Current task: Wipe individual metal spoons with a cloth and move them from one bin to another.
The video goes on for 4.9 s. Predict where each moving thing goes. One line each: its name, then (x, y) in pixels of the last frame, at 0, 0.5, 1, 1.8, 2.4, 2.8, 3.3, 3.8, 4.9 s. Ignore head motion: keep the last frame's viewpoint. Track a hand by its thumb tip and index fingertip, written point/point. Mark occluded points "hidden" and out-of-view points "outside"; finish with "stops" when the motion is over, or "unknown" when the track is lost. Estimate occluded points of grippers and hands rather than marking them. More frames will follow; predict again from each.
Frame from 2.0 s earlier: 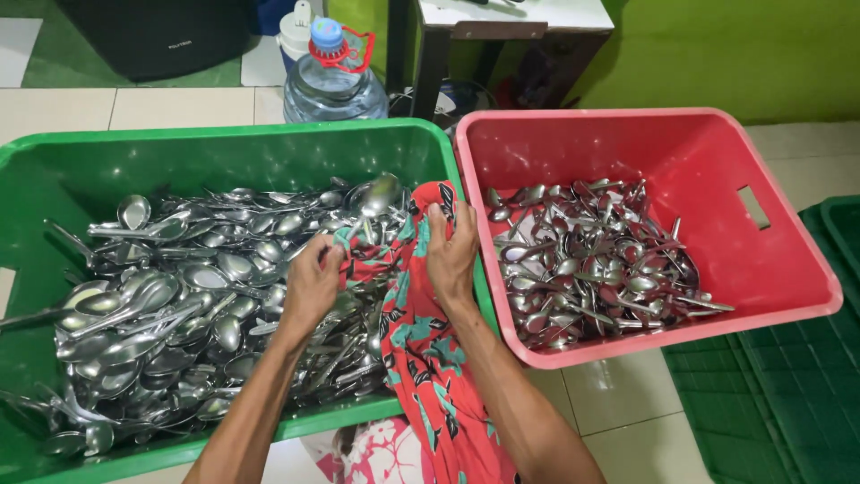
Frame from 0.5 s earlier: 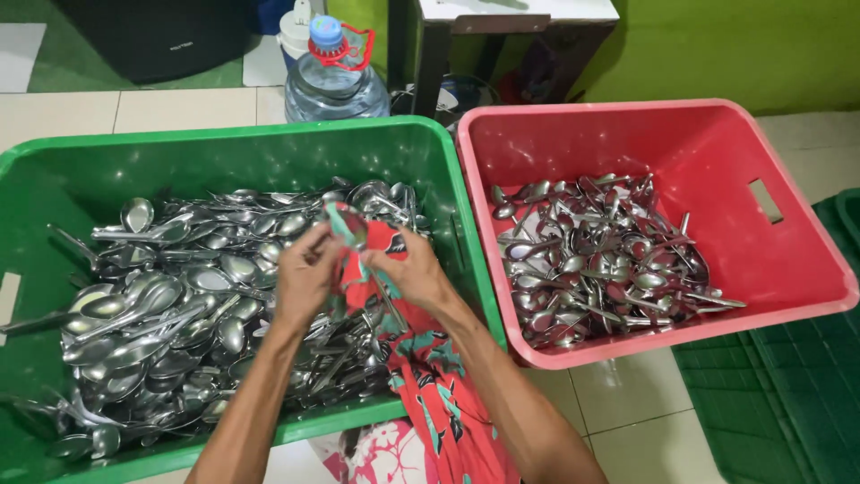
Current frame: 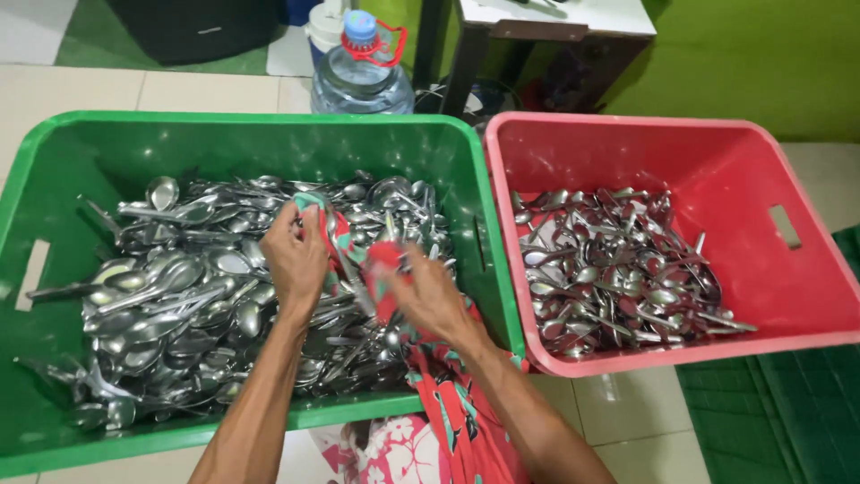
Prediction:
red patterned cloth: (423, 343) (427, 332) (428, 351) (437, 362) (436, 345) (437, 344) (447, 334) (433, 363) (421, 356)
metal spoon: (349, 269) (318, 237) (345, 248) (403, 244) (426, 257) (443, 236) (461, 219) (387, 295) (407, 166)
left hand: (314, 207)/(326, 216) (284, 206)/(294, 223) (304, 205)/(325, 218) (391, 247)/(391, 266) (408, 280)/(397, 305) (409, 273)/(406, 297) (391, 284)/(390, 308) (357, 240)/(356, 267) (343, 173)/(351, 203)
right hand: (369, 276)/(393, 252) (356, 310)/(325, 291) (361, 295)/(369, 297) (408, 237)/(419, 217) (441, 222)/(452, 206) (455, 213)/(470, 211) (460, 204)/(482, 203) (366, 284)/(380, 268) (383, 281)/(394, 264)

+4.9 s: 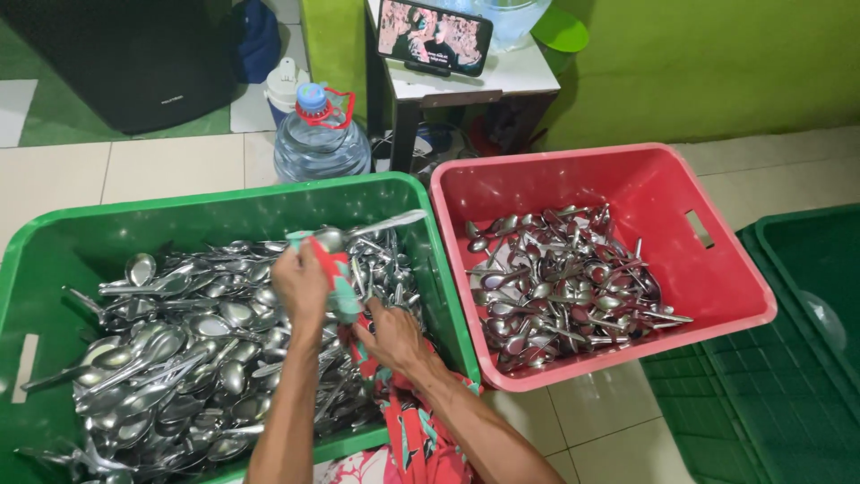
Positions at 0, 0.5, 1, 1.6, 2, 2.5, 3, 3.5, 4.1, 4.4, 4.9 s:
red patterned cloth: (400, 390) (403, 364) (397, 366) (403, 375) (415, 402) (403, 396) (405, 401) (404, 388) (410, 401) (411, 386) (405, 375)
metal spoon: (365, 230) (352, 266) (290, 285) hidden hidden hidden hidden hidden hidden hidden hidden
metal fork: hidden hidden hidden hidden hidden hidden hidden hidden (354, 299) (366, 301) (330, 296)
left hand: (311, 245)/(322, 269) (301, 290)/(304, 301) (242, 331)/(252, 347) (306, 317)/(319, 340) (331, 409)/(338, 405) (309, 313)/(308, 306) (364, 277)/(370, 272) (332, 284)/(333, 283) (352, 306)/(360, 311) (357, 319)/(362, 330) (327, 313)/(336, 318)
right hand: (360, 328)/(369, 311) (397, 255)/(401, 233) (409, 272)/(403, 274) (394, 278)/(399, 279) (382, 318)/(382, 322) (382, 314)/(379, 309) (383, 338)/(390, 322) (380, 330)/(388, 313) (367, 291)/(371, 269) (383, 270)/(382, 253) (392, 266)/(400, 252)

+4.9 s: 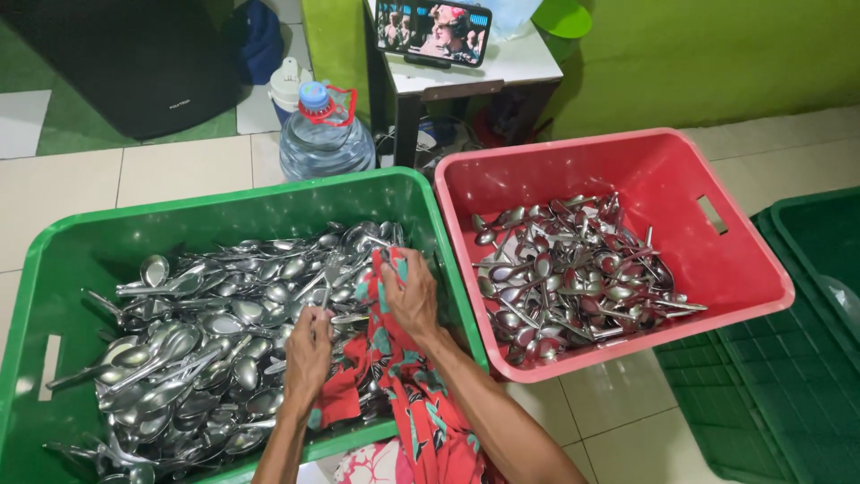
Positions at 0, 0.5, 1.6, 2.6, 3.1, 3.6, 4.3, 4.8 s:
red patterned cloth: (403, 376) (407, 395) (394, 386) (402, 388) (396, 370) (399, 394) (402, 396) (398, 381)
metal fork: (325, 298) (358, 307) (341, 302) (314, 313) (312, 322) (328, 321) (326, 309) (345, 292)
left hand: (323, 316)/(333, 321) (349, 326)/(353, 334) (337, 284)/(348, 288) (280, 286)/(296, 297) (275, 292)/(284, 307) (310, 295)/(308, 315) (297, 283)/(309, 303) (315, 296)/(335, 298)
right hand: (387, 267)/(395, 252) (381, 268)/(382, 249) (350, 318)/(349, 305) (349, 312)/(364, 308) (418, 259)/(403, 278) (338, 351)/(348, 338) (354, 336)/(369, 323) (386, 287)/(390, 283)

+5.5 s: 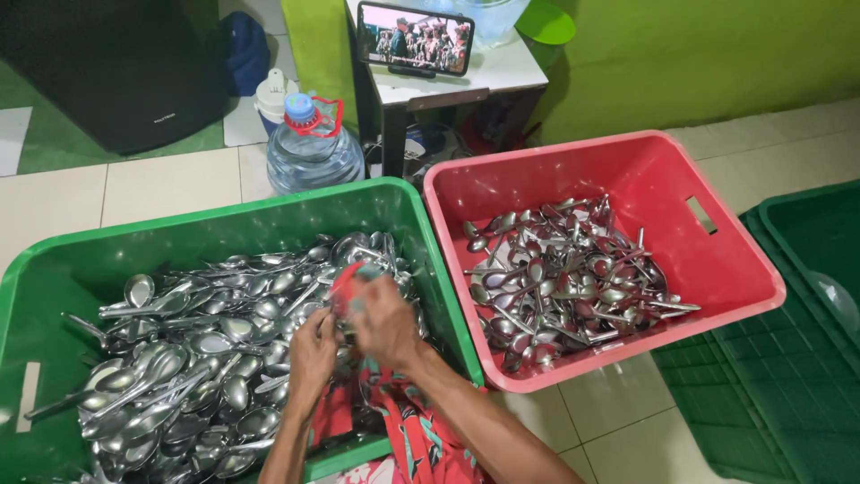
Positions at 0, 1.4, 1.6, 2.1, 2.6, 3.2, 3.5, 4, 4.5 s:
red patterned cloth: (396, 410) (391, 379) (390, 388) (393, 399) (387, 398) (386, 384) (388, 403) (391, 390) (392, 386)
metal fork: (336, 316) (320, 281) (350, 306) (357, 352) (279, 364) (333, 317) (325, 343) (347, 360) (364, 359)
left hand: (331, 320)/(340, 310) (318, 310)/(337, 328) (346, 319)/(362, 330) (331, 298)/(334, 316) (251, 309)/(266, 298) (344, 303)/(329, 295) (295, 293)/(340, 287) (338, 305)/(353, 293) (344, 317)/(338, 278)
right hand: (361, 312)/(350, 281) (402, 269)/(402, 266) (352, 295)/(352, 294) (333, 331)/(331, 319) (351, 323)/(353, 336) (388, 271)/(387, 265) (329, 334)/(327, 315) (375, 281)/(378, 277) (353, 293)/(351, 290)

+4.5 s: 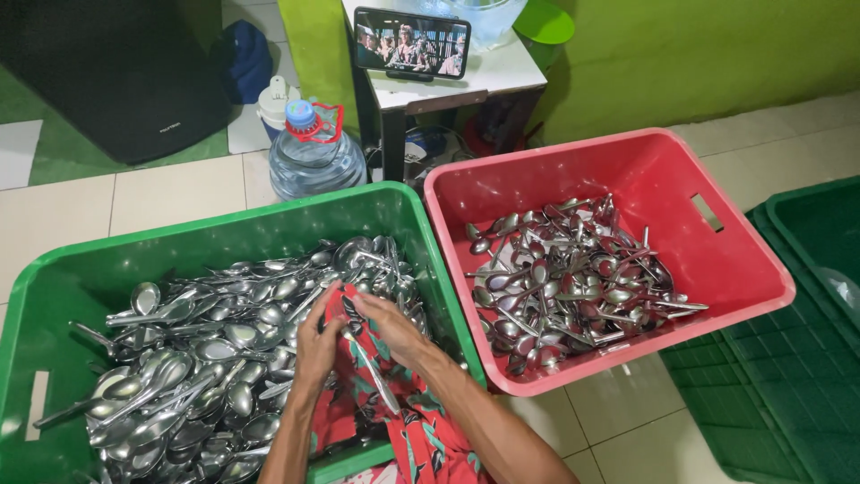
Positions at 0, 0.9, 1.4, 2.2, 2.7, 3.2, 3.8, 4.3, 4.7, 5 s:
red patterned cloth: (396, 390) (381, 394) (382, 405) (405, 414) (407, 427) (383, 399) (378, 390) (380, 402) (384, 412) (387, 413)
metal fork: (368, 363) (276, 324) (248, 335) hidden hidden hidden hidden hidden hidden hidden
metal spoon: hidden hidden hidden hidden hidden hidden hidden (307, 298) (322, 303) (324, 309)
left hand: (348, 321)/(341, 283) (236, 320)/(225, 306) (203, 328)/(206, 322) (359, 307)/(358, 296) (383, 371)/(360, 316) (277, 311)/(272, 304) (280, 267)/(280, 269) (302, 327)/(302, 327) (299, 334)/(298, 331) (303, 337)/(300, 336)
right hand: (356, 298)/(354, 295) (360, 306)/(360, 304) (342, 363)/(352, 351) (358, 305)/(354, 290) (383, 289)/(373, 306) (367, 298)/(371, 289) (356, 306)/(364, 299) (353, 298)/(365, 296) (358, 317)/(370, 305) (362, 320)/(374, 311)

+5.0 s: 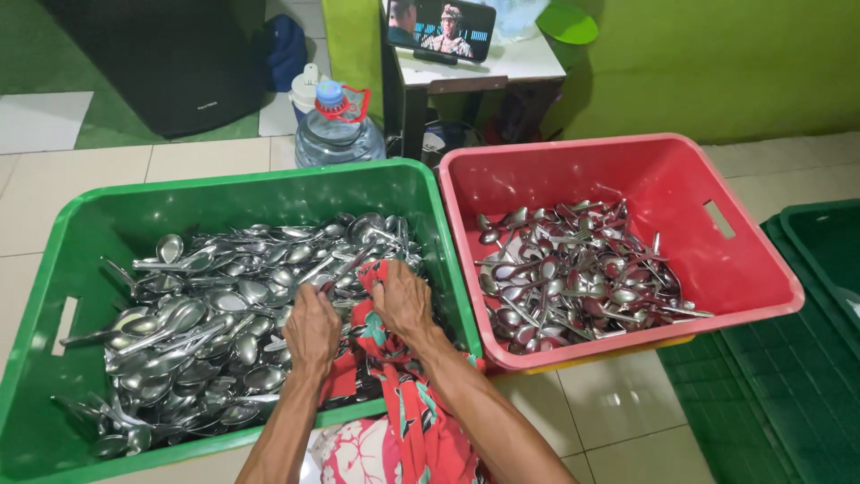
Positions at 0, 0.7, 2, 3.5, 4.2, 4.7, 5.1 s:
red patterned cloth: (392, 376) (398, 368) (413, 374) (415, 368) (416, 375) (408, 377) (400, 373)
metal spoon: (343, 272) (326, 262) (360, 285) (375, 293) (382, 310) (353, 287) (343, 274)
left hand: (320, 296)/(318, 294) (313, 287)/(315, 287) (354, 290)/(361, 288) (367, 293)/(380, 309) (380, 302)/(385, 319) (351, 284)/(354, 289) (336, 272)/(346, 275)
right hand: (378, 287)/(389, 279) (400, 260)/(398, 269) (374, 284)/(373, 272) (380, 279)/(378, 263) (398, 281)/(393, 293) (374, 299)/(380, 312) (363, 296)/(364, 306)

